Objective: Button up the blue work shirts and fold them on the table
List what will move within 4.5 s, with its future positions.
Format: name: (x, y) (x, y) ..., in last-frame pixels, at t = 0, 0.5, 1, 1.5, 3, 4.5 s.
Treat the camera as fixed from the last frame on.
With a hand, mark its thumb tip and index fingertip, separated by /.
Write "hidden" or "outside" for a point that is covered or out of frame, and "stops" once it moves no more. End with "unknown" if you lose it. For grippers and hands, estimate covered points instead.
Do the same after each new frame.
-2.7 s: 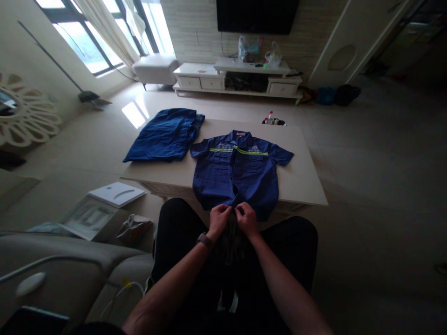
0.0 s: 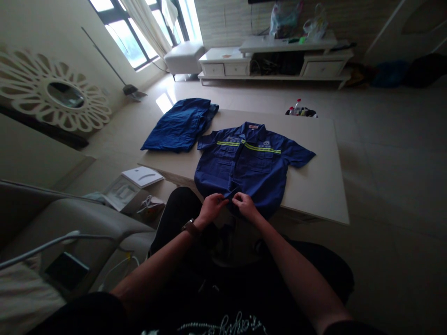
left hand: (228, 201)/(225, 204) (228, 209)/(226, 211) (231, 211)/(228, 216) (229, 196)/(230, 192) (235, 191)/(236, 191) (235, 189)/(233, 190)
right hand: (232, 200)/(234, 202) (233, 200)/(235, 200) (237, 197)/(234, 196) (241, 198)/(242, 192) (245, 190)/(245, 187) (238, 193)/(235, 190)

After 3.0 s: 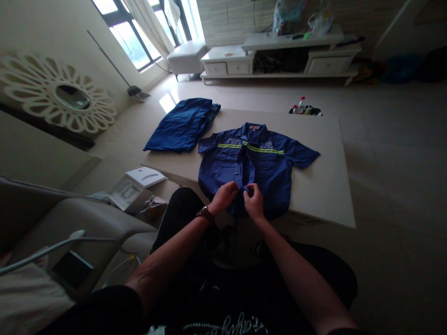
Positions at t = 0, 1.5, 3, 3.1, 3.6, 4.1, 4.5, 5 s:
left hand: (236, 192)/(237, 192) (236, 190)/(234, 191) (241, 198)/(236, 191) (241, 199)/(236, 192) (237, 204)/(239, 197) (241, 214)/(245, 213) (240, 194)/(239, 190) (240, 188)/(240, 187)
right hand: (246, 191)/(247, 188) (239, 194)/(236, 191) (239, 193)/(243, 196) (240, 193)/(244, 196) (245, 189)/(250, 191) stops

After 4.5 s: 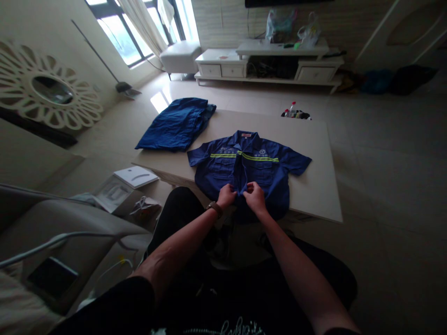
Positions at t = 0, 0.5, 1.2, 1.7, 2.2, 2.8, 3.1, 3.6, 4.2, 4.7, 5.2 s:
left hand: (236, 193)/(234, 189) (236, 187)/(236, 185) (236, 189)/(239, 188) (241, 188)/(241, 187) (241, 185)/(237, 186) (243, 192)/(240, 185) (241, 200)/(242, 193) (238, 193)/(236, 189) (237, 180)/(234, 179) (238, 182)/(237, 181) (241, 185)/(244, 184)
right hand: (245, 193)/(246, 186) (244, 192)/(245, 187) (244, 188)/(241, 188) (243, 190)/(241, 190) (243, 188)/(243, 192) (245, 182)/(248, 186) (243, 185)/(248, 185) (248, 188)/(247, 186) (256, 184)/(255, 185) (252, 183)/(253, 182) (247, 184)/(245, 183)

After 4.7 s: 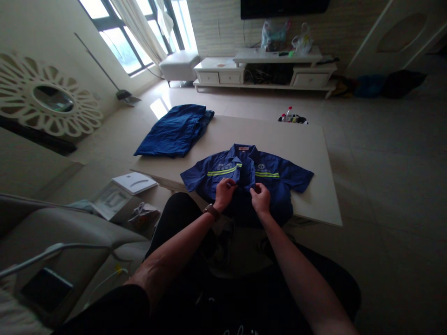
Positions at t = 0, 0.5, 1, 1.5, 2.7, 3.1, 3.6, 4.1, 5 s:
blue work shirt with yellow stripe: (244, 183) (245, 185) (245, 186) (244, 186) (248, 190) stops
left hand: (236, 187)/(235, 186) (240, 189)/(243, 188) (243, 189)/(243, 190) (244, 190)/(240, 189) (248, 188)/(247, 187) (245, 187)/(246, 188) (244, 188)/(246, 188) (247, 187)/(244, 187) (231, 189)/(231, 179)
right hand: (251, 188)/(252, 186) (245, 188)/(243, 187) (246, 190)/(244, 190) (245, 189)/(246, 191) (252, 188)/(251, 187) (251, 190)/(249, 189) (251, 188)/(248, 188) (249, 187)/(247, 189) (255, 192)/(258, 186)

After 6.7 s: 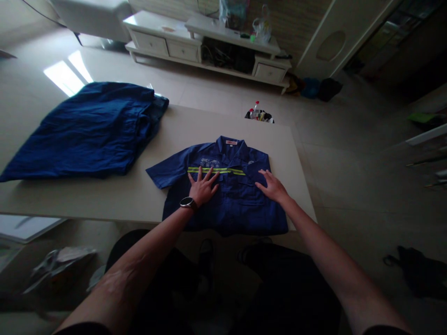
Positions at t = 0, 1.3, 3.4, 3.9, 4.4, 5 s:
blue work shirt with yellow stripe: (226, 190) (224, 191) (222, 186) (216, 217) (213, 265) (226, 192)
right hand: (257, 185)/(257, 173) (313, 274)/(311, 263) (274, 225)/(281, 217) (274, 248)/(274, 244) (322, 301)/(317, 287) (283, 180)/(284, 170)

